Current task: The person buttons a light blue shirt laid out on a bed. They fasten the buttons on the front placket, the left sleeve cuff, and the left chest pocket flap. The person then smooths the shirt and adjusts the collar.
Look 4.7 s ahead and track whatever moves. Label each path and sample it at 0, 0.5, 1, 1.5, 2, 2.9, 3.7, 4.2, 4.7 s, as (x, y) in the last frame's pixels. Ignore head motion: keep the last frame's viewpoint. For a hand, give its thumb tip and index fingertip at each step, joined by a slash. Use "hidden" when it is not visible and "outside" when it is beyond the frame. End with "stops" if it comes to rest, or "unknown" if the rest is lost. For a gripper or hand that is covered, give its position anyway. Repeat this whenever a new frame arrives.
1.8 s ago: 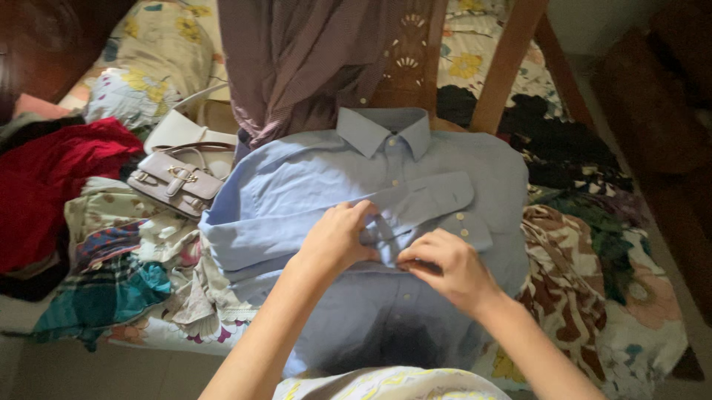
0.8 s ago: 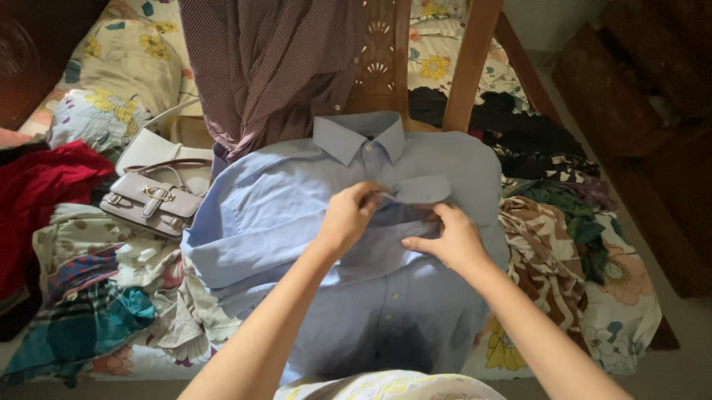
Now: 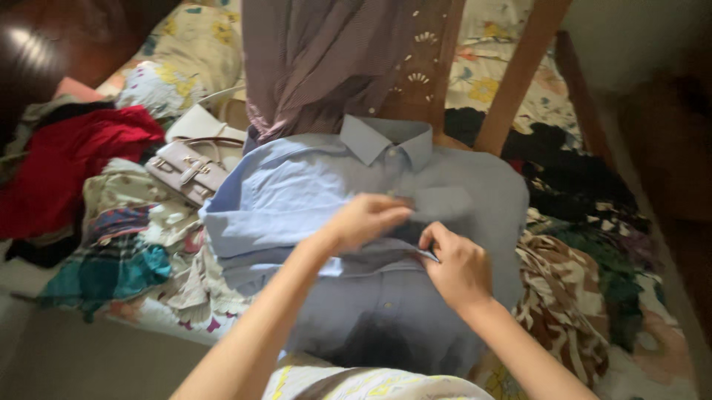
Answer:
left hand: (399, 216)/(399, 212) (373, 291)/(352, 241) (352, 276)/(329, 235) (338, 215)/(317, 192) (439, 226)/(437, 211) (431, 216)/(427, 208) (426, 211)/(424, 214) (423, 209)/(417, 211) (427, 217)/(427, 217)
right hand: (413, 253)/(426, 243) (434, 240)/(449, 224) (455, 241)/(468, 229) (498, 245)/(508, 235) (444, 242)/(449, 239) (439, 223)/(438, 226) (435, 236)/(441, 233) (428, 238)/(435, 234) (433, 233)/(437, 227)

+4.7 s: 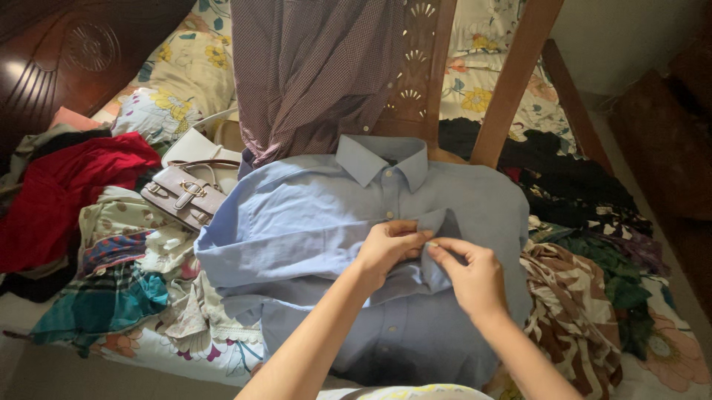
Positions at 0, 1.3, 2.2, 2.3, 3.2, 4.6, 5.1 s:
left hand: (426, 233)/(427, 232) (425, 231)/(428, 231) (419, 229)/(425, 230) (419, 228)/(426, 230) (413, 230)/(418, 229) (421, 247)/(410, 232) (427, 249)/(405, 233)
right hand: (433, 250)/(437, 242) (438, 247)/(445, 244) (433, 237)/(438, 237) (432, 237)/(437, 239) (433, 240)/(439, 242) (428, 247)/(413, 223) (436, 239)/(430, 231)

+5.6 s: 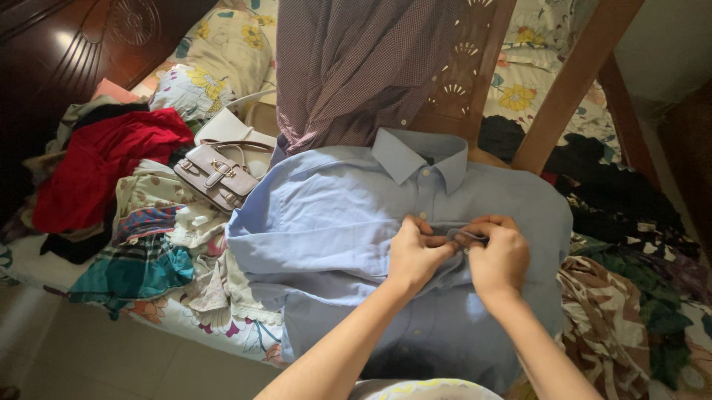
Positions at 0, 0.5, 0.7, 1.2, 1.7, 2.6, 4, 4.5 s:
left hand: (452, 245)/(426, 233) (449, 244)/(426, 240) (452, 244)/(428, 241) (456, 244)/(430, 242) (452, 246)/(428, 240) (435, 226)/(436, 229) (471, 250)/(455, 251) (461, 247)/(434, 243)
right hand: (462, 235)/(468, 230) (462, 246)/(459, 232) (463, 242)/(466, 215) (465, 247)/(467, 233) (458, 237)/(467, 227) (474, 259)/(469, 245) (479, 255)/(479, 248) (477, 255)/(494, 246)

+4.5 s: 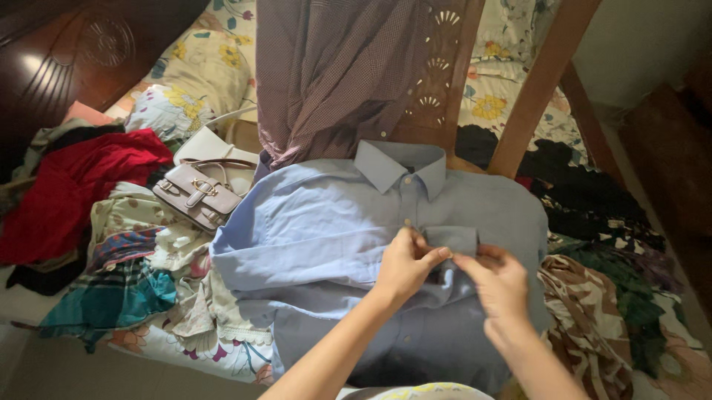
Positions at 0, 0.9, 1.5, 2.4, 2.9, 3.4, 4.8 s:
left hand: (444, 250)/(419, 248) (261, 294)/(239, 293) (215, 347)/(196, 341) (418, 257)/(411, 216) (415, 254)/(409, 213) (418, 254)/(409, 211) (412, 254)/(406, 213)
right hand: (460, 257)/(475, 247) (526, 334)/(524, 340) (528, 298)/(503, 301) (620, 228)/(577, 223) (619, 218)/(603, 206) (692, 191)/(708, 170) outside

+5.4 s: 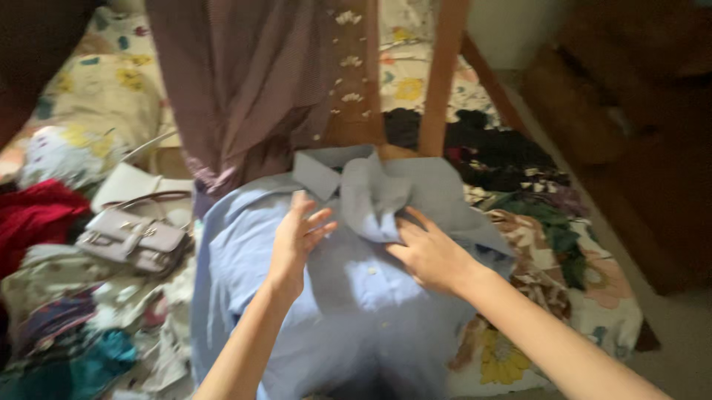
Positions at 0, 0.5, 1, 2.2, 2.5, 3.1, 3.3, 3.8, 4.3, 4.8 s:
light blue button-up shirt: (358, 270) (323, 286) (330, 279) (324, 283) (326, 284) (331, 282) (334, 280) (321, 287) stops
left hand: (302, 201)/(313, 202) (350, 231)/(293, 208) (305, 258)/(303, 250) (278, 295)/(235, 255) (250, 277)/(235, 263) (263, 263)/(257, 249) (267, 254)/(257, 251) (252, 298)/(250, 291) (261, 290)/(273, 287) (267, 291)/(282, 291)
right hand: (409, 266)/(389, 250) (355, 292)/(333, 269) (355, 284)/(346, 251) (353, 255)/(338, 238) (275, 259)/(276, 248) (274, 274)/(273, 253) (277, 264)/(276, 252) (321, 289)/(317, 271) (271, 305)/(268, 283) (278, 303)/(278, 285)

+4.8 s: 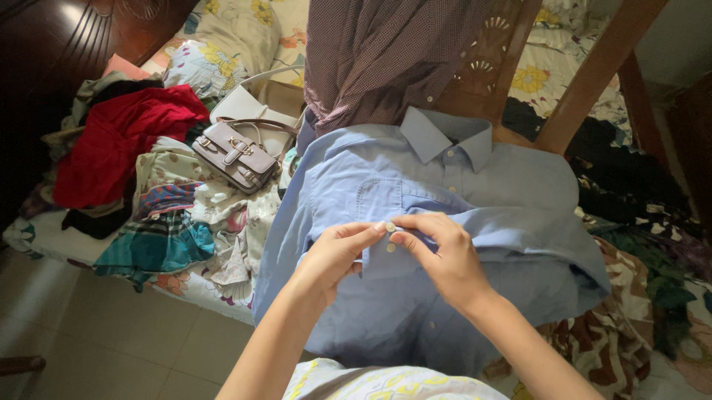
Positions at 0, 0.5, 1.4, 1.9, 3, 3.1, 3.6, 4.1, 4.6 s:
light blue button-up shirt: (433, 246) (432, 243) (435, 244) (435, 244) (428, 245) (428, 245) (424, 242) (418, 241) (416, 239)
left hand: (382, 225)/(389, 233) (393, 224)/(401, 236) (390, 222)/(398, 228) (396, 221)/(389, 212) (396, 222)/(396, 211) (395, 219)/(396, 211) (393, 208)/(393, 203) (388, 214)/(392, 202) (375, 204)/(367, 196)
right hand: (395, 238)/(396, 223) (412, 222)/(396, 238) (406, 230)/(405, 214) (406, 229)/(403, 213) (407, 213)/(406, 204) (406, 213)/(404, 205) (395, 222)/(396, 202) (410, 208)/(412, 196) (392, 206)/(396, 194)

